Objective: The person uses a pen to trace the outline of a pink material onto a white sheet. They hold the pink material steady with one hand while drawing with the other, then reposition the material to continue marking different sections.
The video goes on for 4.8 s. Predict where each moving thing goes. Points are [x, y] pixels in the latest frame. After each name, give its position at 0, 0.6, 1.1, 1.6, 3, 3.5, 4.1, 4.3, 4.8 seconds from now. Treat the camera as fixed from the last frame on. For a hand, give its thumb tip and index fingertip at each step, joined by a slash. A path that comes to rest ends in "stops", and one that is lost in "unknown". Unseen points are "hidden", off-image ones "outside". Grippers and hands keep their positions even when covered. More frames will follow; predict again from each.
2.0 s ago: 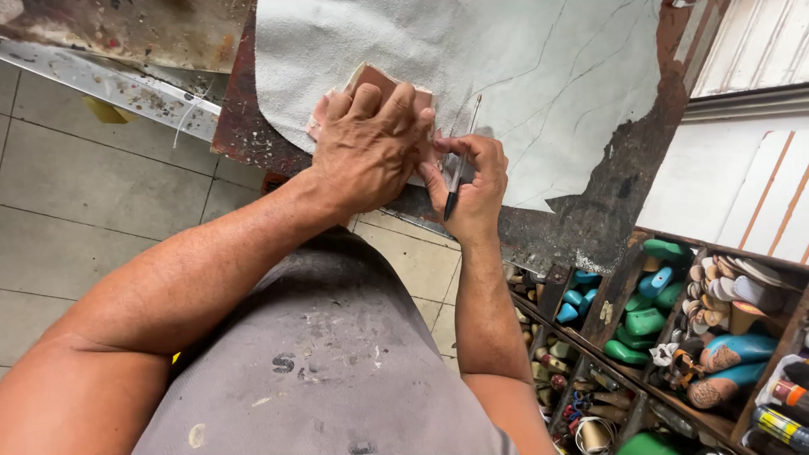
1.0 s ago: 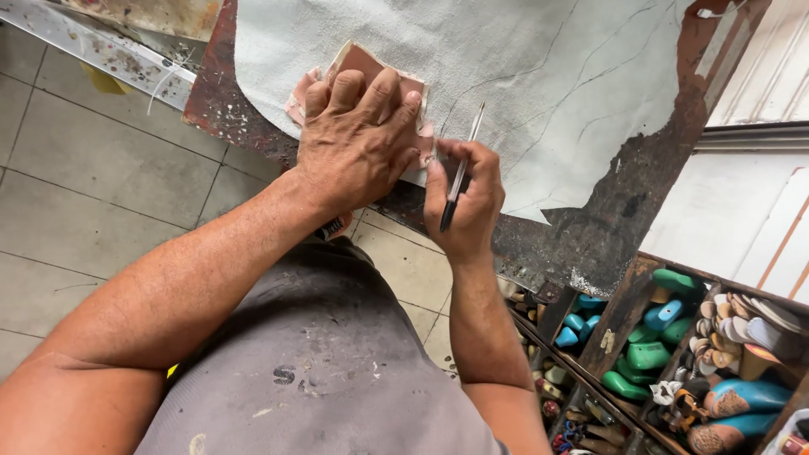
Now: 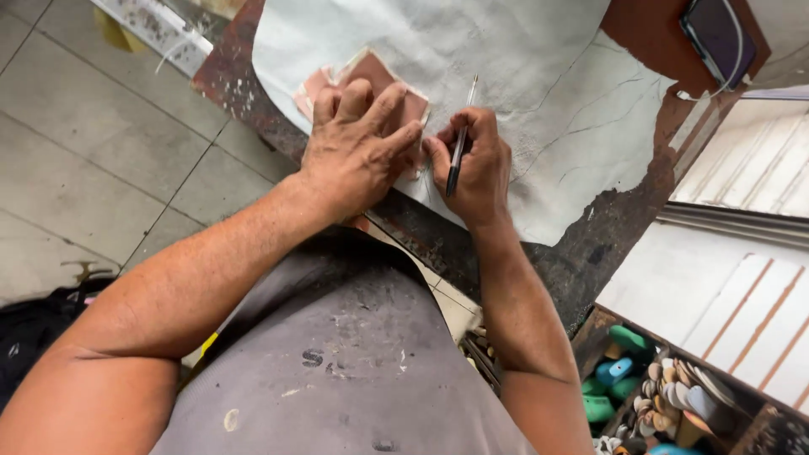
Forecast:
clear ballpoint pen with black cap: [461, 136] [445, 152] [508, 145] [499, 119] [493, 116] [495, 115] [492, 129] [489, 137] [488, 140]
left hand: [410, 162]/[421, 128] [407, 160]/[416, 136] [422, 161]/[416, 119] [427, 156]/[425, 101] [426, 156]/[425, 102] [425, 157]/[427, 101] [423, 154]/[423, 101] [423, 165]/[424, 102] [420, 162]/[411, 110]
right hand: [428, 140]/[455, 125] [426, 158]/[429, 149] [485, 140]/[470, 126] [455, 114]/[461, 116] [449, 104]/[457, 107] [453, 103]/[458, 110] [446, 128]/[450, 128] [443, 138]/[448, 140] [445, 137]/[450, 139]

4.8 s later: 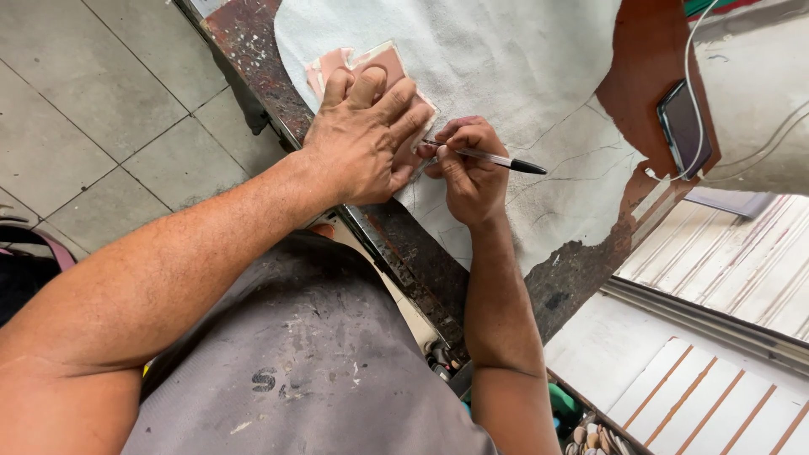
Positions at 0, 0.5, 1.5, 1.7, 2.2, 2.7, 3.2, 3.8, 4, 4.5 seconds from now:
left hand: [414, 164]/[417, 114] [411, 170]/[406, 150] [418, 159]/[406, 151] [417, 159]/[409, 149] [414, 158]/[408, 149] [418, 168]/[417, 153] [400, 177]/[430, 151] [402, 177]/[419, 152] [404, 181]/[425, 153] [416, 169]/[420, 158]

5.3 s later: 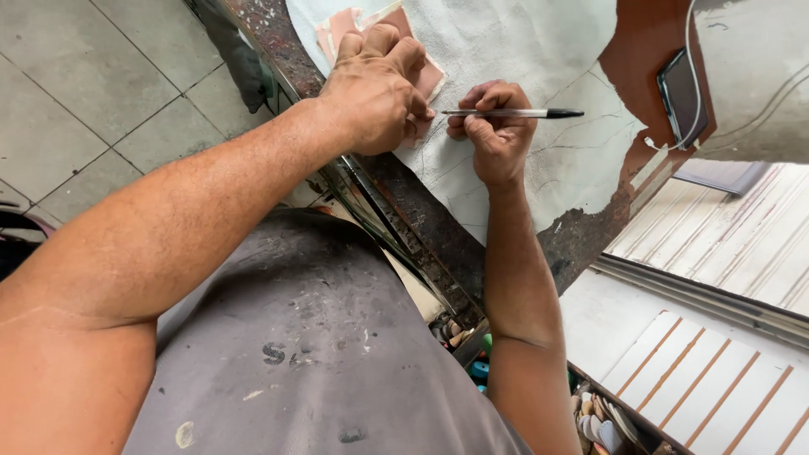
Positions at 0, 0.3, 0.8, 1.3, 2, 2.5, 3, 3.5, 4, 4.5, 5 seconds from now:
clear ballpoint pen with black cap: [511, 112] [502, 131] [498, 133] [491, 146] [485, 156] [483, 157] [484, 158] [479, 160] [466, 161] [526, 165] [431, 134]
pink pattern piece: [383, 66] [383, 67] [385, 63] [384, 65] [385, 68] [385, 67] [386, 66] [385, 67] [388, 69] [392, 66] [397, 78]
left hand: [423, 131]/[431, 122] [416, 132]/[429, 120] [416, 132]/[429, 124] [430, 127]/[430, 120] [424, 130]/[431, 121] [424, 132]/[430, 120] [420, 130]/[432, 119] [397, 122]/[426, 125] [408, 131]/[429, 116] [406, 127]/[434, 96] [389, 118]/[396, 116]
right hand: [470, 118]/[483, 108] [462, 125]/[474, 120] [460, 124]/[469, 125] [456, 143]/[460, 142] [447, 151]/[454, 154] [444, 154]/[451, 155] [445, 152]/[451, 155] [436, 155]/[446, 157] [421, 148]/[428, 153] [498, 142]/[496, 148] [403, 128]/[418, 144]

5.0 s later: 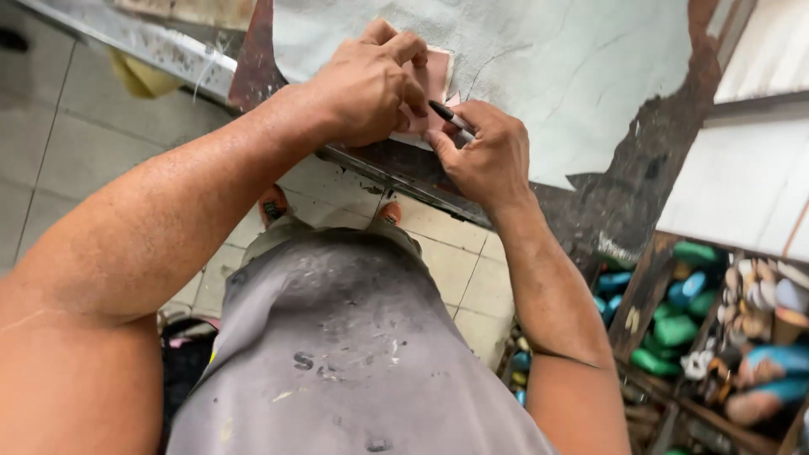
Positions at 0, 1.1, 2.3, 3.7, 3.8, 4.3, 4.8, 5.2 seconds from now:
clear ballpoint pen with black cap: [460, 123] [464, 106] [467, 88] [472, 199] [447, 199] [426, 190] [388, 179] [319, 181]
left hand: [415, 126]/[420, 120] [386, 121]/[413, 138] [374, 122]/[421, 139] [370, 125]/[427, 134] [369, 125]/[427, 141] [366, 117]/[426, 140] stops
right hand: [433, 131]/[454, 138] [435, 121]/[455, 129] [431, 120]/[475, 107] [469, 160]/[443, 165] [421, 162]/[428, 161] [410, 155]/[407, 152] [374, 132]/[373, 140] [346, 131]/[325, 137]

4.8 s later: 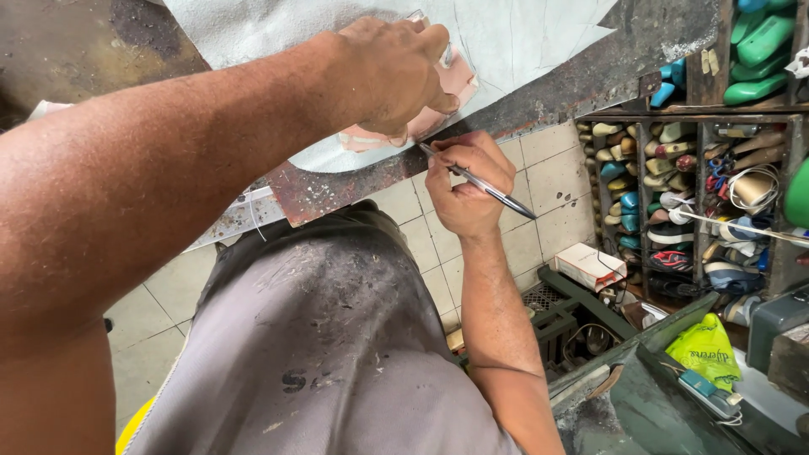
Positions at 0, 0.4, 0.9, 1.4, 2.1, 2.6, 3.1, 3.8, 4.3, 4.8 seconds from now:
clear ballpoint pen with black cap: [478, 182] [436, 233] [368, 184] [450, 205] [455, 196] [408, 213] [540, 197] [492, 157] [438, 169] [549, 55]
pink pattern piece: [410, 88] [410, 87] [410, 87] [409, 93] [413, 89] [414, 92] [422, 92] [429, 81] [425, 75] [416, 85]
left hand: [404, 134]/[459, 108] [409, 140]/[464, 104] [420, 119]/[463, 112] [380, 146]/[467, 119] [388, 144]/[463, 111] [398, 138]/[465, 99] [409, 141]/[469, 93] [440, 124]/[432, 101] [409, 124]/[420, 99] [409, 91]/[412, 87]
right hand: [436, 153]/[439, 160] [425, 181]/[405, 192] [393, 152]/[372, 134] [423, 193]/[409, 167] [417, 163]/[419, 167] [369, 171]/[366, 177] [489, 155]/[494, 175] [441, 150]/[442, 157] [391, 152]/[393, 164] [514, 56]/[529, 54]

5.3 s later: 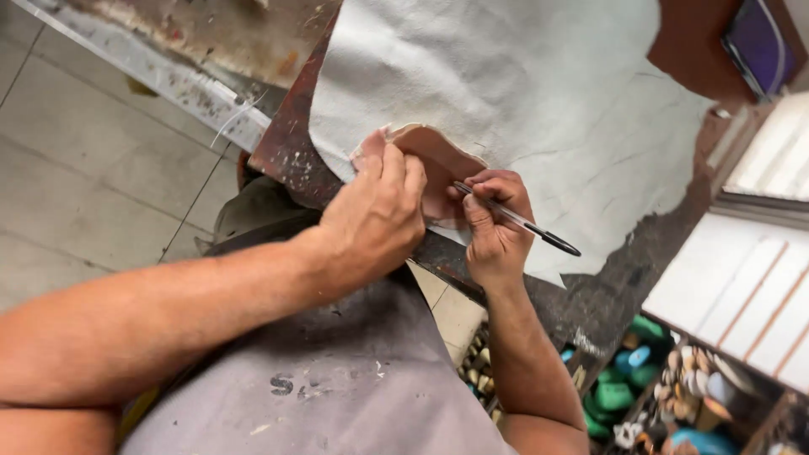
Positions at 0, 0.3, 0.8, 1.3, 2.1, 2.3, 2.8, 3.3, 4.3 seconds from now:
clear ballpoint pen with black cap: [517, 220] [514, 213] [434, 139] [437, 137] [445, 131] [459, 125] [478, 118] [474, 130] [468, 135]
left hand: [408, 214]/[398, 182] [431, 242]/[413, 181] [427, 268]/[419, 197] [414, 270]/[421, 194] [410, 237]/[420, 192] [408, 228]/[417, 192] [402, 209]/[407, 192] [379, 205]/[399, 197] [386, 202]/[398, 199]
right hand: [471, 190]/[479, 189] [461, 188]/[472, 190] [377, 153]/[390, 145] [383, 139]/[390, 138] [392, 130]/[400, 130] [406, 118]/[416, 122] [424, 113]/[439, 113] [415, 125]/[432, 125] [410, 138]/[419, 143]

